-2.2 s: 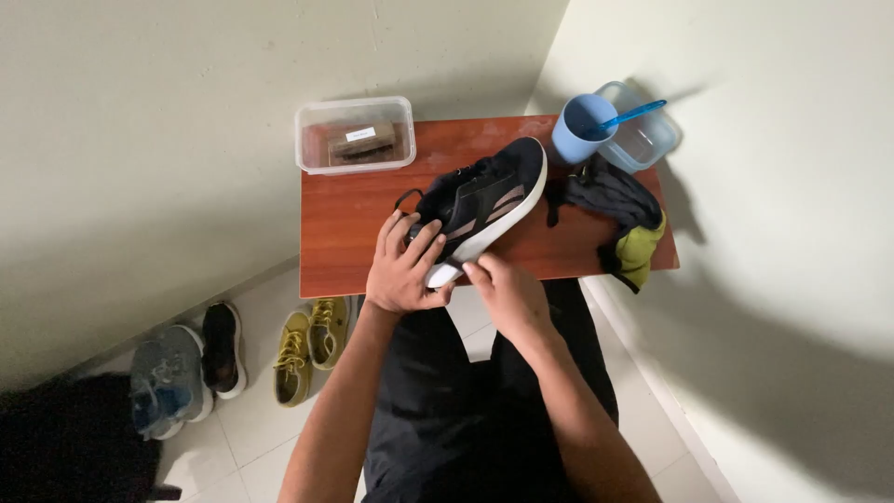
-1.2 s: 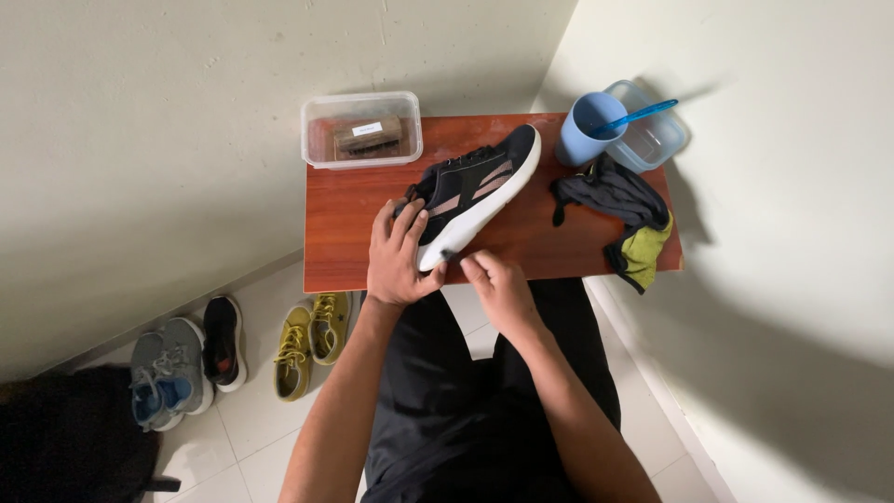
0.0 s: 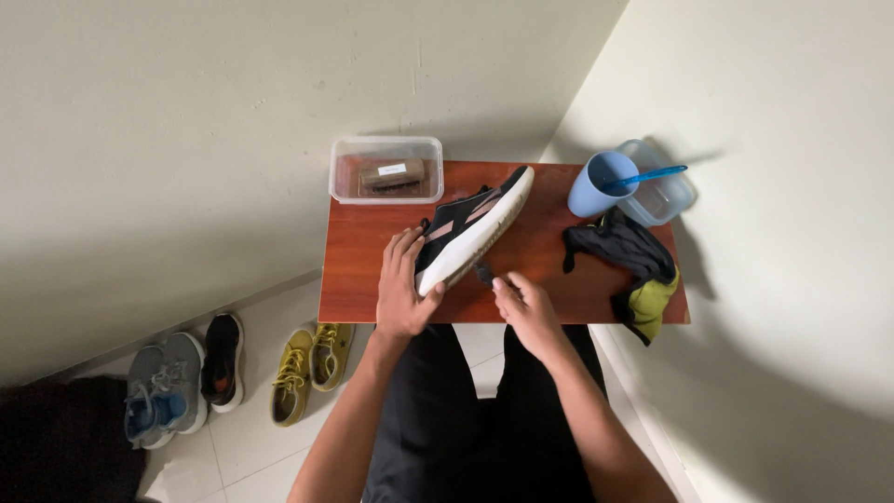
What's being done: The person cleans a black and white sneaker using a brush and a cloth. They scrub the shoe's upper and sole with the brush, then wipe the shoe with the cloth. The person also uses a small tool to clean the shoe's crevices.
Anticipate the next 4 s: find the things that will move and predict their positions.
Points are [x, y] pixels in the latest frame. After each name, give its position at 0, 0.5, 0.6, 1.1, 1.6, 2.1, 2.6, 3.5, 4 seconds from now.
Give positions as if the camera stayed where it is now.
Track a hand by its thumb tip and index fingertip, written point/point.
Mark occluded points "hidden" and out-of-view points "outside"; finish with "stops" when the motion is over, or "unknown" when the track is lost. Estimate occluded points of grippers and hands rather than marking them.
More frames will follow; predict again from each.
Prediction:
black toothbrush: [490, 279] [483, 222] [470, 207] [424, 194] [431, 189] stops
black and lime-green cloth: [634, 265] [634, 265] [634, 265] [634, 265] [634, 265] [634, 265] [627, 251] [557, 257] [553, 265]
left hand: [446, 284]/[425, 237] [429, 282]/[422, 234] [422, 275]/[418, 229] [428, 243]/[417, 208] [449, 248]/[440, 219] [599, 315]/[600, 296] [608, 327]/[600, 273] [496, 266]/[503, 278] [445, 289]/[407, 239]
right hand: [496, 283]/[491, 294] [489, 244]/[481, 223] [482, 216]/[469, 201] [447, 204]/[443, 198] [468, 190]/[457, 174] [646, 313]/[635, 272] [632, 291]/[629, 293] [512, 281]/[511, 261] [499, 263]/[500, 243]

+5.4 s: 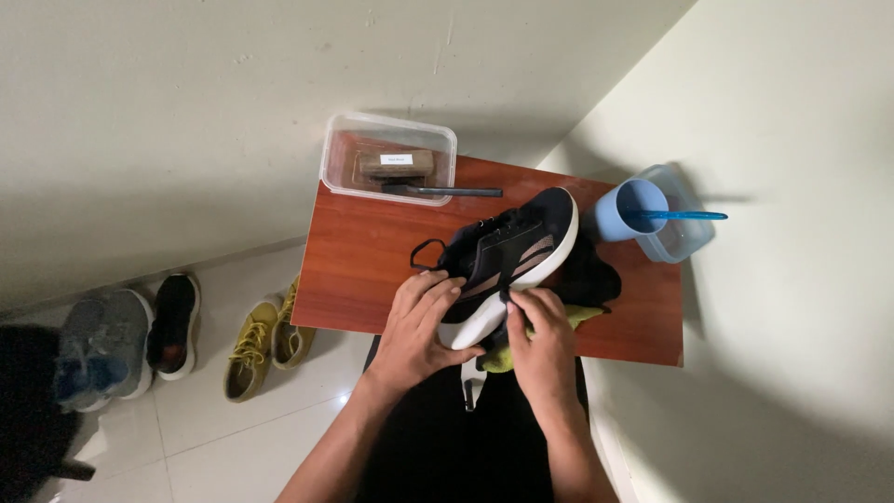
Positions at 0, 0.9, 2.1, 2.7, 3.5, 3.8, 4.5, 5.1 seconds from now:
black sneaker with white sole and pink stripes: [508, 261] [490, 254] [460, 245] [460, 245] [460, 245] [460, 245] [485, 252] [506, 254]
black toothbrush: [443, 191] [443, 191] [443, 191] [443, 191] [443, 191] [444, 189] [554, 224] [537, 282]
black and lime-green cloth: [573, 300] [558, 300] [606, 306] [632, 305] [651, 314] stops
left hand: [489, 355]/[461, 289] [472, 347]/[436, 267] [567, 355]/[581, 311] [611, 337]/[623, 294] [539, 282]/[552, 226] [485, 266]/[448, 198] [476, 315]/[451, 255] [484, 326]/[471, 275]
right hand: [513, 305]/[509, 290] [519, 325]/[513, 318] [566, 326]/[602, 295] [607, 307]/[650, 293] [538, 253]/[529, 219] [468, 204]/[456, 174] [536, 219]/[568, 243] [547, 276]/[568, 282]

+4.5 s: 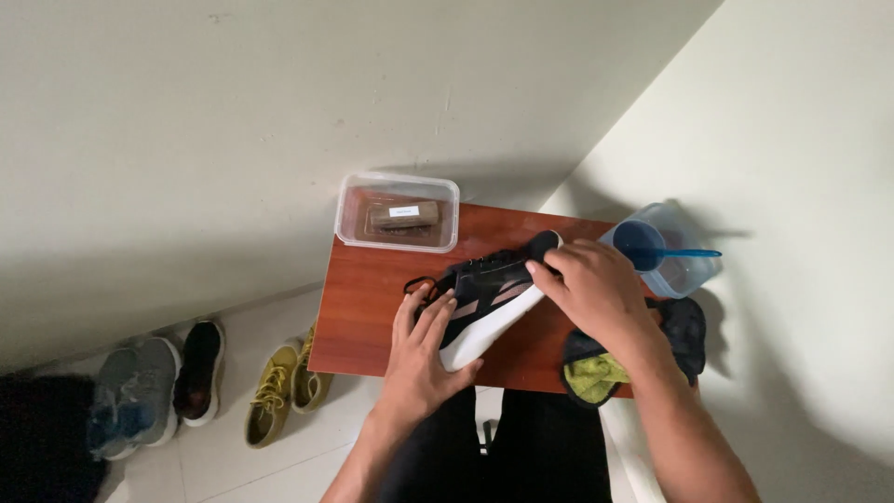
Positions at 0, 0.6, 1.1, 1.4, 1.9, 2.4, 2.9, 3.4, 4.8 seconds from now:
black sneaker with white sole and pink stripes: [489, 295] [509, 296] [507, 302] [507, 302] [504, 301] [504, 299] [482, 288] stops
black toothbrush: [550, 268] [540, 323] [528, 340] [536, 339] [552, 339] [523, 354] [511, 328] [525, 321] [525, 332]
left hand: [481, 358]/[455, 301] [490, 368]/[475, 319] [488, 371]/[476, 324] [487, 372]/[475, 326] [482, 366]/[471, 322] [485, 365]/[471, 320] [468, 344]/[440, 290] [466, 371]/[457, 308] [461, 377]/[458, 328]
right hand: [533, 263]/[566, 285] [549, 317]/[571, 322] [542, 340]/[558, 348] [550, 337]/[558, 348] [565, 341]/[572, 352] [539, 351]/[548, 368] [521, 326]/[531, 343] [533, 320]/[542, 326] [532, 324]/[541, 331]

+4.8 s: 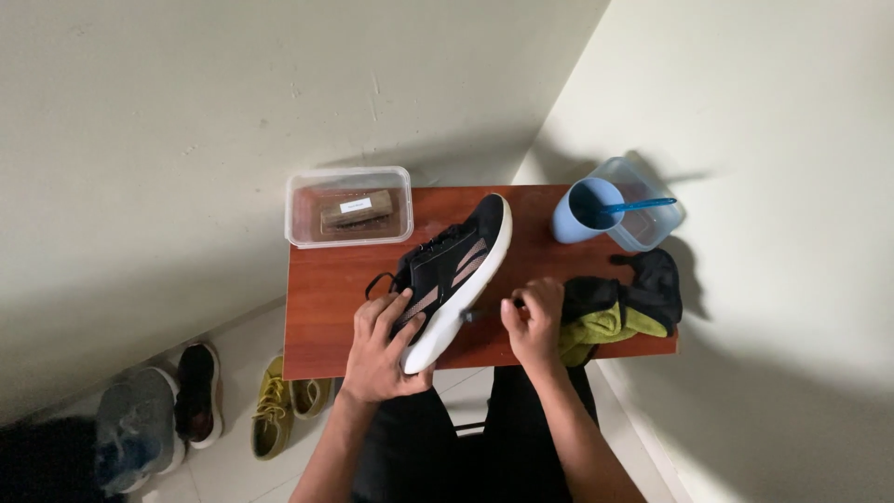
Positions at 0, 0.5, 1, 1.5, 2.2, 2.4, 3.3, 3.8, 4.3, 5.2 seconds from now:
black sneaker with white sole and pink stripes: [451, 275] [453, 275] [457, 275] [463, 278] stops
black toothbrush: [496, 309] [482, 332] [507, 301] [501, 312] [500, 315] [504, 312] [492, 319] [493, 321] [509, 309] [511, 306]
left hand: [438, 363]/[427, 314] [439, 362]/[430, 314] [438, 367]/[436, 322] [437, 375]/[439, 330] [442, 384]/[443, 331] [442, 387]/[442, 331] [441, 371]/[447, 330] [442, 372]/[451, 331] [444, 378]/[450, 333] [444, 380]/[453, 331]
right hand: [502, 300]/[514, 305] [485, 322]/[501, 316] [515, 294]/[524, 300] [507, 311]/[528, 303] [504, 314]/[524, 315] [510, 311]/[528, 314] [496, 317]/[517, 312] [495, 317]/[514, 319] [516, 309]/[535, 313] [517, 310]/[538, 309]

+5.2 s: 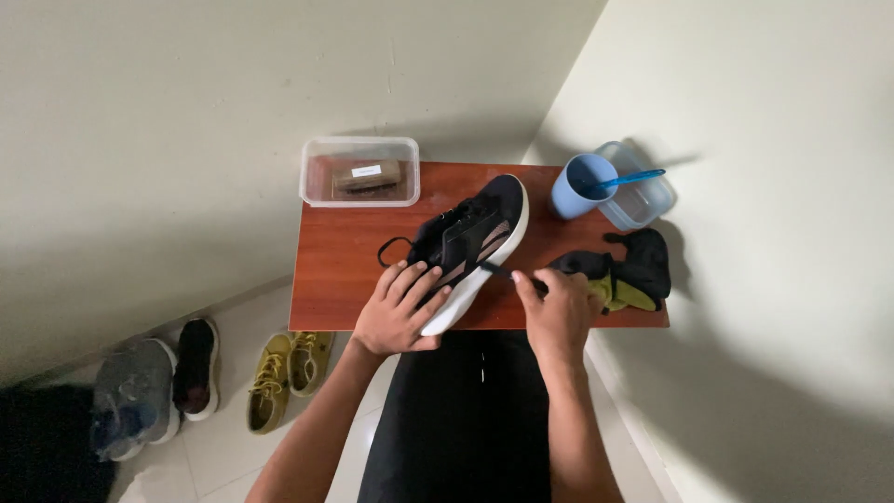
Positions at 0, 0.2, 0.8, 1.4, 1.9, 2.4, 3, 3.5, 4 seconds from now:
black sneaker with white sole and pink stripes: [469, 245] [469, 245] [470, 245] [470, 245] [470, 245] [469, 245] [452, 238] [451, 238] [468, 247]
black toothbrush: [510, 274] [500, 285] [490, 292] [512, 284] [496, 287] [512, 275] [477, 283] [484, 276] [509, 276]
left hand: [444, 336]/[455, 290] [445, 338]/[457, 291] [445, 336]/[456, 292] [446, 331]/[456, 292] [447, 331]/[455, 292] [448, 329]/[450, 288] [430, 312]/[425, 268] [430, 315]/[423, 271] [447, 336]/[451, 298]
right hand: [516, 276]/[536, 278] [498, 284]/[518, 286] [492, 294]/[510, 293] [512, 284]/[531, 290] [496, 286]/[516, 291] [515, 276]/[532, 280] [479, 279]/[494, 307] [485, 269]/[498, 293] [511, 275]/[529, 286]

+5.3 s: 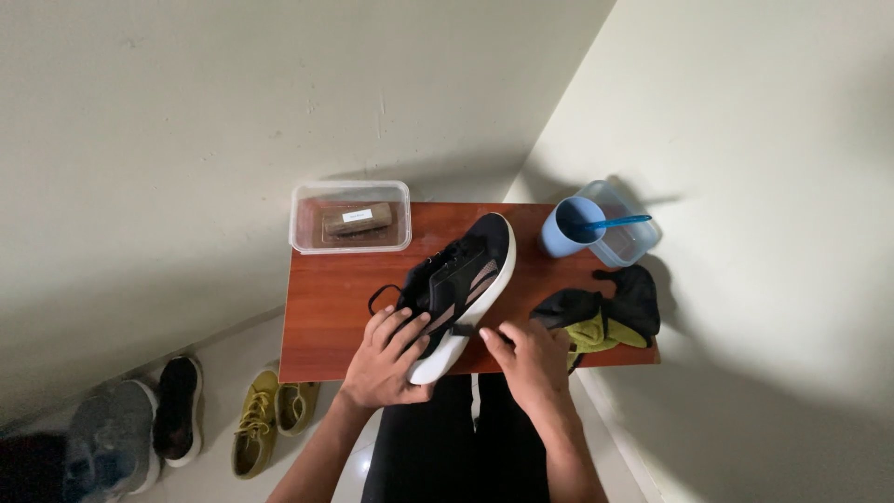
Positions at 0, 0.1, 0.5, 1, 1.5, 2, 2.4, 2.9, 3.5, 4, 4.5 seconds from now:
black toothbrush: [481, 331] [484, 328] [483, 330] [497, 314] [505, 307] [500, 308] [500, 309] [495, 316] [483, 330] [498, 317] [486, 325]
right hand: [484, 330]/[504, 351] [487, 325]/[508, 347] [487, 327]/[506, 348] [501, 314]/[519, 332] [508, 304]/[524, 311] [505, 306]/[521, 329] [504, 308]/[523, 337] [499, 316]/[514, 328] [488, 328]/[515, 357] [504, 318]/[525, 346] [490, 322]/[516, 350]

